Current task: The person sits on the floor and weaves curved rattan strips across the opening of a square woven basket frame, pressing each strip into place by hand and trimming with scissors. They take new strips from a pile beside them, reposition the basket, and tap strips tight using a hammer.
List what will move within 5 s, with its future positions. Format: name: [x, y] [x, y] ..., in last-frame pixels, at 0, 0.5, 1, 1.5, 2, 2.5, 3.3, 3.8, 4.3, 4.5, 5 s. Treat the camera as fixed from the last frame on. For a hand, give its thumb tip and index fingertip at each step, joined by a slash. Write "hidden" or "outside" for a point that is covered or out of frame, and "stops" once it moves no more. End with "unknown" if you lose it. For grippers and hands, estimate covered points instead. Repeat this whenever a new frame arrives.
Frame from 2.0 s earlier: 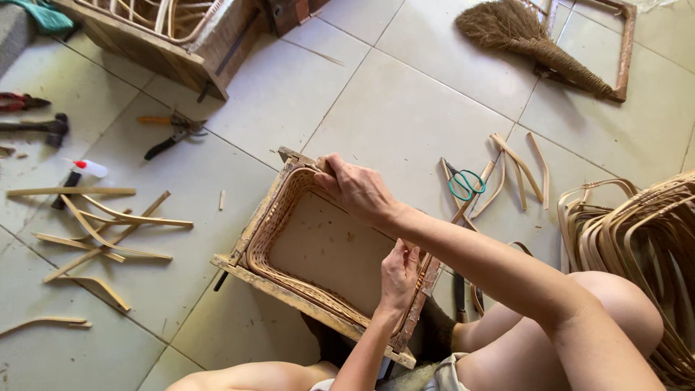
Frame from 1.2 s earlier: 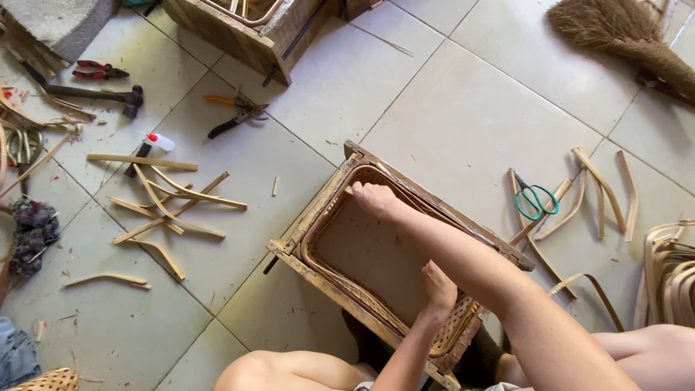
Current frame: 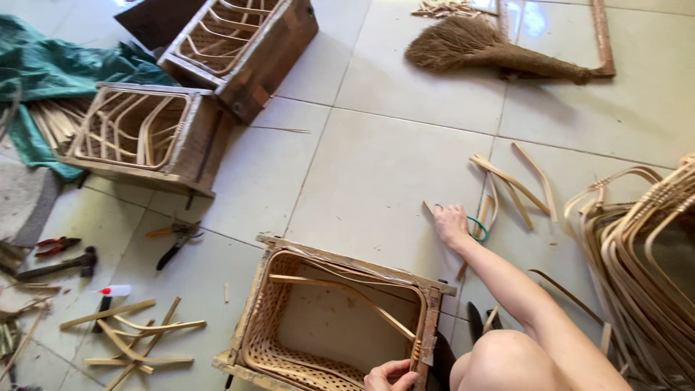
wooden frame with woven basket: [339, 324] [339, 324] [339, 324] [339, 324] [339, 324] [339, 324] [339, 270] [344, 266] [340, 267] [333, 268] [336, 290]
long slightly curved rattan strip: [347, 289] [343, 292] [335, 276] [326, 259] [317, 240] stops
long arched rattan strip: [447, 234] [387, 268] [279, 382] [294, 357] [295, 352] [292, 353] [323, 276] stops
thin bent rattan strip: [495, 201] [495, 201] [495, 201] [495, 201] [495, 201] [495, 201] [495, 201] [495, 201] [495, 201] [495, 201] [503, 214]
left hand: [414, 376]/[408, 362] [393, 340]/[383, 316] [380, 361]/[380, 349] [385, 352]/[385, 344] [378, 344]/[377, 336] [318, 335]/[318, 321] [263, 351]/[266, 333] [278, 338]/[280, 337] [275, 329]/[275, 326] [303, 360]/[306, 329] [351, 386]/[340, 344]
right hand: [434, 213]/[432, 207] [337, 184]/[338, 170] [254, 321]/[265, 307] [281, 299]/[282, 293] [281, 320]/[279, 312] outside/[388, 375] [437, 309]/[420, 291] [335, 322]/[330, 318] [330, 321]/[326, 320] [355, 298]/[345, 297] [487, 243]/[499, 246]

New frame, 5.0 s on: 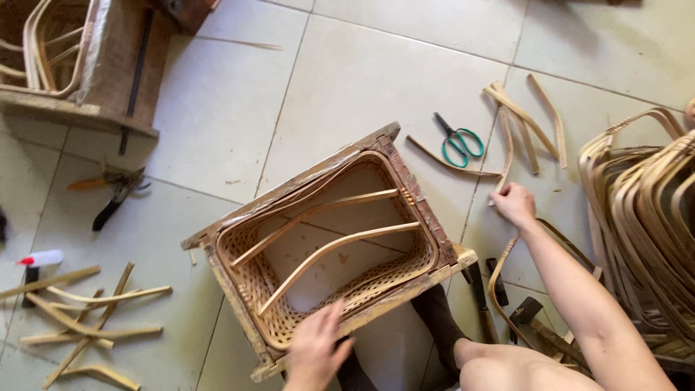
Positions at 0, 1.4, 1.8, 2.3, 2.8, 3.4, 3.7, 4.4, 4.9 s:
thin bent rattan strip: [508, 157] [390, 231] [389, 231] [382, 224] stops
dark-backed bent rattan strip: [447, 166] [447, 166] [447, 166] [452, 166] [464, 130] [366, 235] [366, 238] [362, 242] [352, 248]
left hand: [350, 345]/[337, 306] [328, 200]/[317, 183] [318, 186]/[312, 180] [314, 229]/[313, 214] [365, 309]/[352, 296] [367, 321]/[351, 305] [368, 316]/[347, 304] [297, 193]/[294, 188] [272, 209]/[278, 201]
right hand: [488, 189]/[498, 192] [346, 172]/[352, 173] [344, 180]/[351, 178] [397, 121]/[394, 122] [424, 102]/[420, 93] [330, 179]/[329, 187] [325, 182]/[326, 189] [314, 195]/[321, 195] [470, 96]/[471, 65]

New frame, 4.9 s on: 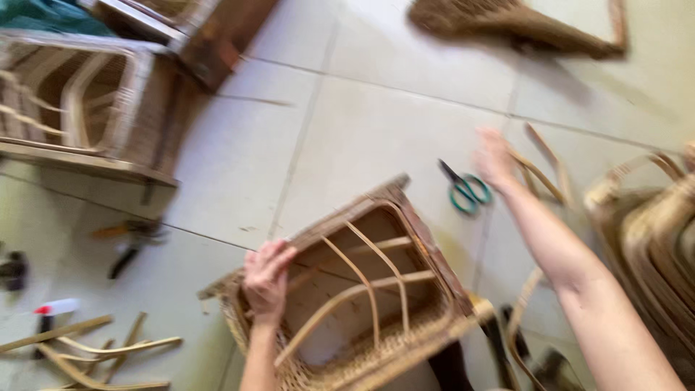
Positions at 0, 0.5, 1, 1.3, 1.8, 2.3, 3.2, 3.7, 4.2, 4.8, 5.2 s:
short bent rattan strip: [527, 165] [482, 172] [352, 301] [351, 303] [352, 301] [342, 297] stops
short bent rattan strip: [519, 187] [519, 187] [519, 187] [519, 187] [519, 187] [519, 168] [318, 303] [311, 325] [319, 319] [321, 316] [314, 318]
left hand: [286, 257]/[292, 249] [291, 254]/[289, 250] [295, 253]/[292, 250] [295, 253]/[292, 250] [296, 252]/[293, 249] [258, 275]/[258, 266] [269, 267]/[266, 263] [269, 268]/[267, 262] [268, 268]/[264, 266] [267, 266]/[263, 264] [246, 328]/[214, 317]
right hand: [474, 146]/[473, 119] [456, 146]/[449, 140] [320, 239]/[319, 244] [314, 246]/[318, 249] [314, 260]/[316, 254] [504, 178]/[528, 169] [305, 239]/[300, 241] [287, 270]/[289, 269] [287, 276]/[293, 269] [288, 278]/[290, 271] [382, 277]/[363, 260]

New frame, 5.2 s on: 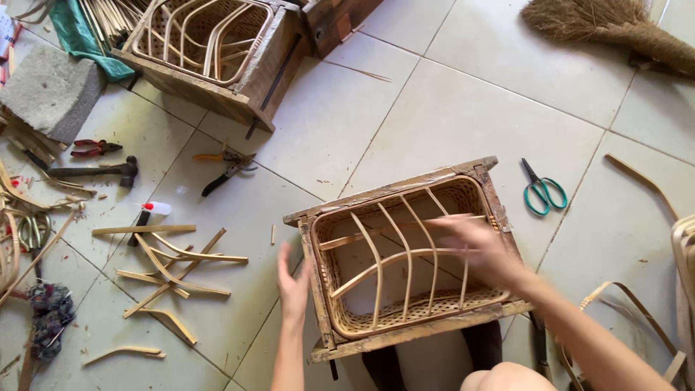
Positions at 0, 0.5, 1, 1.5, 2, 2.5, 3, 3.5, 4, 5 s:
dark-backed bent rattan strip: [433, 250] [433, 250] [433, 250] [433, 250] [433, 250] [433, 250] [433, 250] [435, 256] [421, 259] [437, 247]
short bent rattan strip: [408, 254] [408, 254] [408, 254] [408, 254] [408, 254] [408, 254] [408, 254] [408, 254] [410, 260] [438, 248]
short bent rattan strip: [379, 264] [379, 264] [379, 264] [379, 264] [379, 264] [379, 264] [379, 264] [379, 264] [379, 264] [439, 248]
square-headed hammer with wooden handle: outside outside outside outside [631, 327] [588, 290] [555, 262] [555, 255] stops
left hand: [312, 261]/[286, 246] [317, 291]/[307, 268] [329, 316]/[313, 287] [332, 315]/[315, 284] [338, 317]/[318, 281] [315, 245]/[303, 228] [333, 217]/[336, 207] [331, 216]/[338, 208] [333, 217]/[339, 209] [326, 210]/[326, 202]
right hand: [451, 243]/[437, 223] [594, 309]/[590, 301] outside/[601, 381] [602, 390]/[619, 376] [612, 321]/[626, 316] [566, 274]/[585, 260] [557, 211]/[568, 205] [406, 202]/[410, 208] [384, 211]/[393, 212] [415, 180]/[404, 193]

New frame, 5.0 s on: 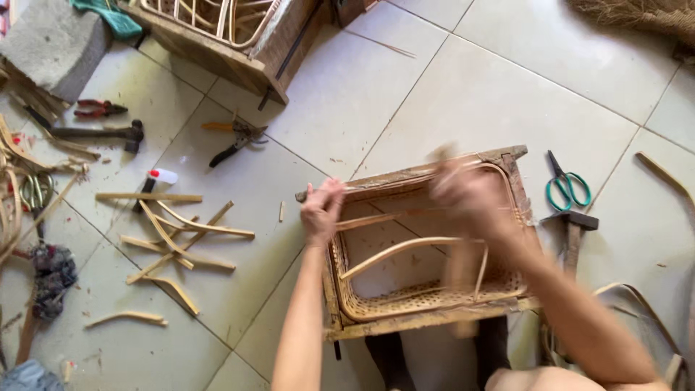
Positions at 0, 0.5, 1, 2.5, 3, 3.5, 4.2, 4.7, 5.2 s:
dark-backed bent rattan strip: [462, 239] [538, 229] [600, 221] stops
short bent rattan strip: [462, 239] [563, 220] stops
short bent rattan strip: [462, 239] [506, 226] [547, 214] stops
left hand: [340, 191]/[341, 183] [331, 205]/[325, 200] [332, 204]/[326, 201] [329, 204]/[327, 203] [326, 210]/[321, 208] [326, 210]/[323, 208] [327, 208]/[324, 207] [324, 215]/[323, 204] [318, 212]/[297, 203]
right hand: [440, 166]/[427, 179] [533, 164]/[542, 153] [406, 205]/[396, 185] [384, 219]/[388, 192] [393, 197]/[390, 191] [393, 203]/[396, 198] [393, 199]/[396, 197] [393, 200]/[395, 196] [407, 198]/[397, 182]

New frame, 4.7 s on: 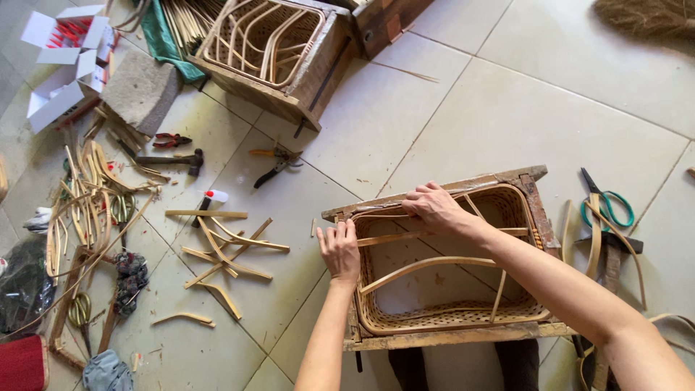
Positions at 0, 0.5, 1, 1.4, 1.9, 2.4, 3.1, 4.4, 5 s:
wooden frame with woven basket: [447, 261] [447, 261] [433, 261] [443, 263] [445, 262] [446, 263] [447, 261] [445, 265] [436, 259]
dark-backed bent rattan strip: [628, 245] [628, 245] [628, 245] [628, 245] [646, 142] [581, 86] stops
short bent rattan strip: [595, 235] [595, 235] [595, 235] [595, 235] [595, 235] [595, 235] [595, 235] [636, 231] [478, 263]
square-headed hammer with wooden handle: [611, 274] [611, 274] [609, 292] [645, 286] [570, 225] [378, 235] [391, 269] [666, 280] [666, 280]
left hand: [348, 231]/[347, 221] [343, 228]/[325, 220] [341, 241]/[335, 224] [348, 250]/[343, 232] [356, 255]/[345, 229] [359, 261]/[345, 231] [362, 300]/[344, 263] [452, 342]/[445, 319] [452, 344]/[449, 324]
right hand: [413, 218]/[415, 214] [426, 216]/[416, 201] [608, 247]/[618, 242] [621, 272]/[642, 256] [552, 223]/[554, 204] [382, 238]/[365, 214] [393, 272]/[375, 247] [617, 202]/[613, 200] [460, 196]/[456, 201]

